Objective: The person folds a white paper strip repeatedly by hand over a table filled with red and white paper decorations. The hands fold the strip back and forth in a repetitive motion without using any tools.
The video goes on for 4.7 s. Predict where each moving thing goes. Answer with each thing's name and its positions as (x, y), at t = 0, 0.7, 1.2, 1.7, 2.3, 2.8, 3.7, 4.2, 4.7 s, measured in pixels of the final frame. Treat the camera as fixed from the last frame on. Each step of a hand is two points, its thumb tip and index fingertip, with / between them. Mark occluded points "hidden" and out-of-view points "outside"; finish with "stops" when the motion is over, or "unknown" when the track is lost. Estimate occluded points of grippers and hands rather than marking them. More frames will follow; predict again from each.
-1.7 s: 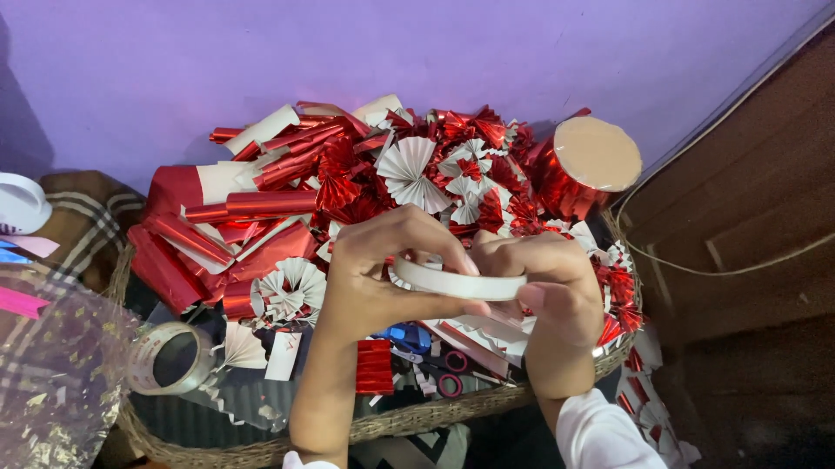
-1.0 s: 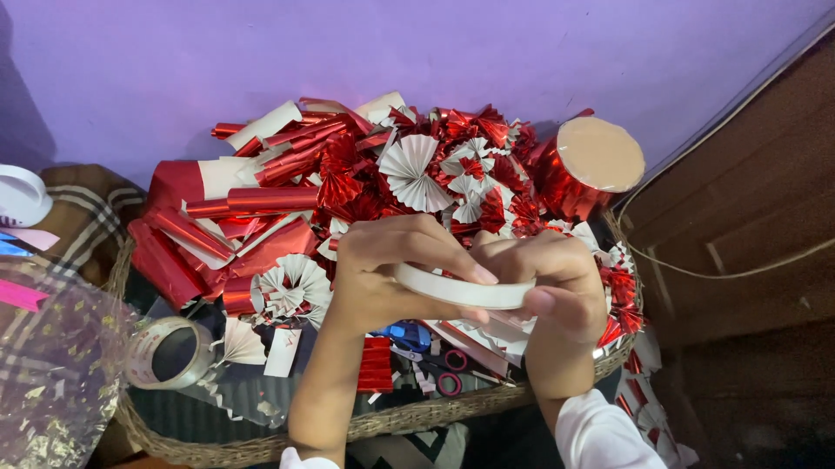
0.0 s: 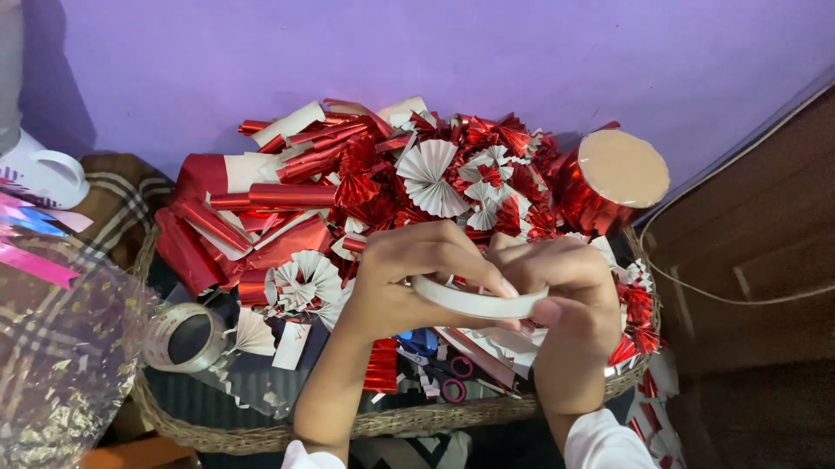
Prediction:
white double-sided tape roll: (480, 300) (478, 301) (477, 296) (494, 300) (502, 297) (485, 298) (477, 287) (480, 295) (488, 295)
right hand: (533, 315)/(524, 329) (537, 309)/(532, 326) (517, 303)/(514, 309) (557, 302)/(548, 309) (568, 303)/(559, 308) (534, 318)/(526, 327) (494, 294)/(517, 302) (510, 312)/(516, 312) (529, 304)/(533, 308)

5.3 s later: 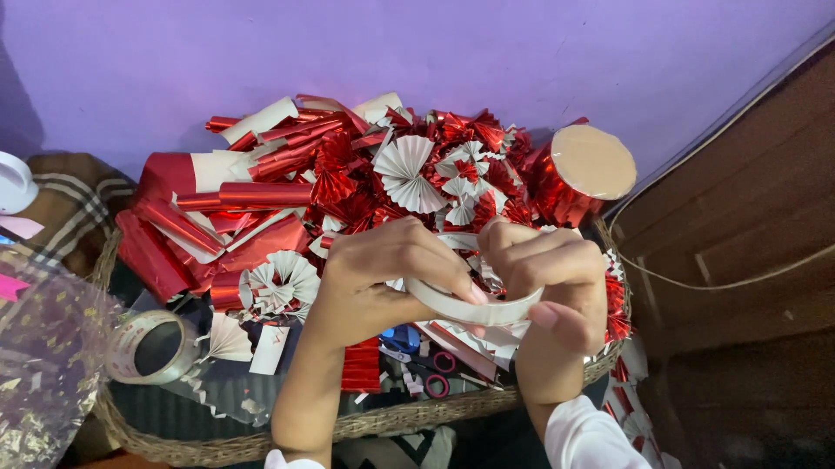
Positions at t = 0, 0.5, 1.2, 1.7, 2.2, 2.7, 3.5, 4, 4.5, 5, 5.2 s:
white double-sided tape roll: (474, 301) (476, 304) (475, 296) (474, 288) (466, 288) (450, 276) (461, 288) (475, 272) (465, 288) stops
left hand: (469, 308)/(474, 292) (471, 306)/(482, 298) (494, 325)/(488, 291) (484, 303)/(477, 278) (478, 307)/(485, 274) (472, 296)/(479, 261) (473, 303)/(488, 276) (447, 292)/(435, 247) (487, 299)/(492, 278) (473, 312)/(467, 271) (481, 318)/(477, 281)
right hand: (531, 309)/(524, 316) (521, 314)/(525, 316) (540, 307)/(526, 314) (526, 300)/(517, 283) (515, 292)/(511, 304) (493, 294)/(496, 298) (493, 294)/(496, 298) (550, 275)/(526, 291) (507, 307)/(498, 308) (531, 293)/(507, 307) (524, 299)/(509, 309)

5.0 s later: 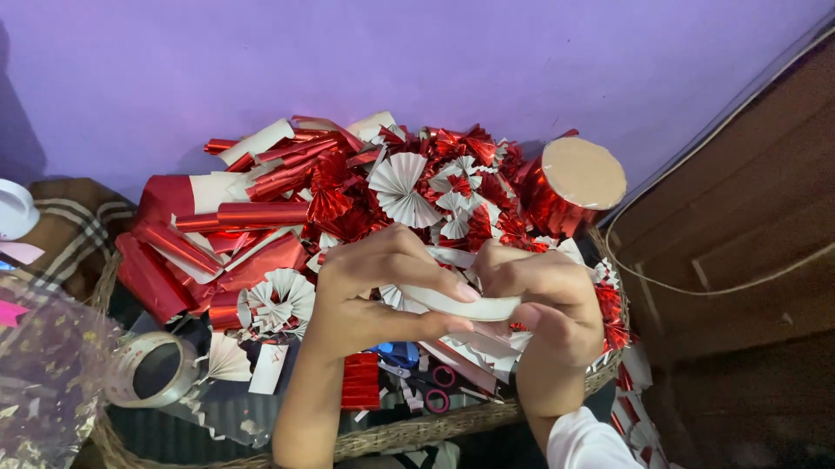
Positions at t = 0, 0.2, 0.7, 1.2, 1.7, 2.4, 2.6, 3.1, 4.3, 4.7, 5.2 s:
left hand: (468, 328)/(461, 289) (477, 334)/(470, 298) (478, 335)/(473, 304) (483, 334)/(480, 301) (487, 335)/(486, 304) (478, 323)/(481, 297) (478, 331)/(466, 282) (477, 317)/(481, 286) (465, 344)/(461, 295) (466, 296)/(479, 278) (452, 296)/(478, 285)
right hand: (524, 308)/(502, 322) (517, 314)/(504, 324) (513, 325)/(495, 328) (514, 322)/(497, 324) (507, 323)/(500, 327) (505, 311)/(501, 323) (531, 310)/(505, 318) (507, 306)/(497, 326) (533, 310)/(504, 318) (492, 298)/(493, 315) (504, 316)/(497, 328)

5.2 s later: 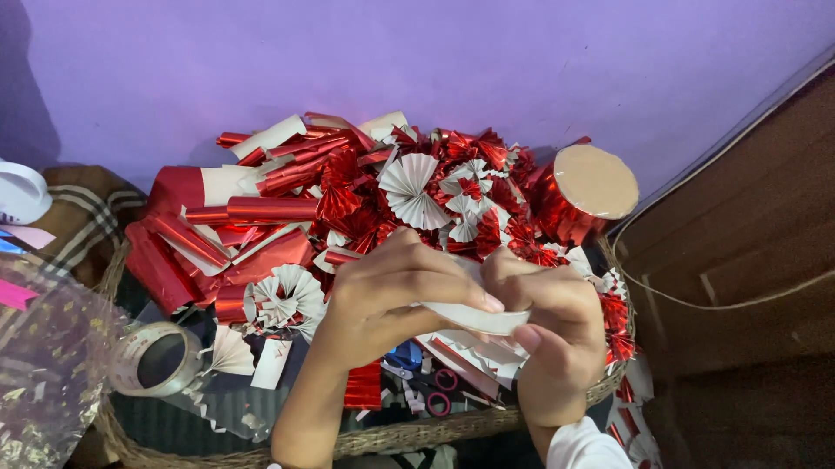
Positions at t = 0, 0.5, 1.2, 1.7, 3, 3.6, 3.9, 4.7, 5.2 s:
white double-sided tape roll: (472, 314) (470, 320) (472, 327) (479, 323) (487, 327) (479, 327) (479, 319) (478, 333) (470, 325)
left hand: (465, 309)/(492, 299) (493, 354)/(490, 310) (474, 332)/(496, 310) (490, 338)/(506, 310) (484, 342)/(489, 308) (482, 337)/(493, 314) (485, 334)/(494, 307) (495, 354)/(507, 325) (480, 340)/(502, 318)
right hand: (519, 332)/(509, 341) (532, 337)/(516, 345) (517, 337)/(501, 348) (524, 338)/(505, 337) (573, 339)/(547, 356) (534, 342)/(525, 350) (544, 333)/(523, 354) (532, 347)/(529, 351) (512, 347)/(508, 350)

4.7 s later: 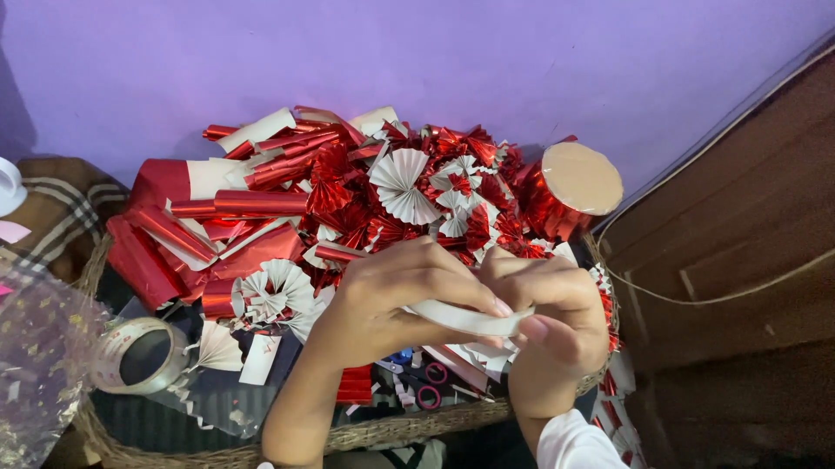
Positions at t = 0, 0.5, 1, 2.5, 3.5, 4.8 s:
white double-sided tape roll: (470, 317) (462, 310) (466, 309) (491, 304) (467, 300) (470, 309)
left hand: (487, 336)/(499, 307) (473, 323)/(493, 301) (484, 327)/(496, 301) (487, 342)/(486, 287) (470, 326)/(465, 273) (480, 327)/(483, 294)
right hand: (522, 329)/(519, 335) (503, 331)/(499, 335) (519, 326)/(518, 337) (561, 314)/(540, 322) (529, 331)/(505, 336) (526, 320)/(516, 331)

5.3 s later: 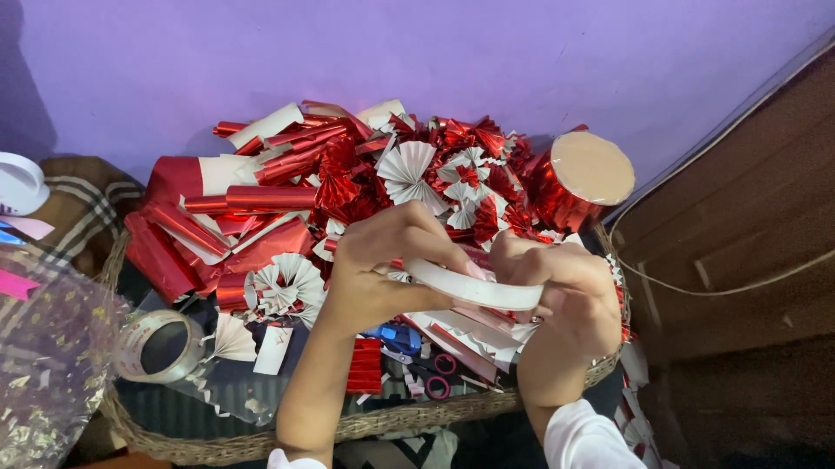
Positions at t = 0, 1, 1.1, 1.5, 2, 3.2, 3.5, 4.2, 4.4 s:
white double-sided tape roll: (474, 287) (459, 279) (458, 280) (453, 289) (469, 292) (473, 294) (472, 291) (483, 277) (476, 280)
left hand: (466, 296)/(468, 267) (470, 307)/(461, 263) (465, 308)/(458, 265) (461, 311)/(457, 269) (467, 339)/(457, 254) (460, 303)/(456, 276) (467, 305)/(457, 274) (456, 290)/(455, 247) (469, 301)/(464, 262)
right hand: (581, 297)/(523, 314) (525, 314)/(482, 301) (518, 317)/(488, 329) (508, 322)/(474, 334) (544, 305)/(512, 325) (537, 322)/(508, 343) (529, 311)/(506, 335) (545, 295)/(519, 314) (518, 300)/(508, 319)

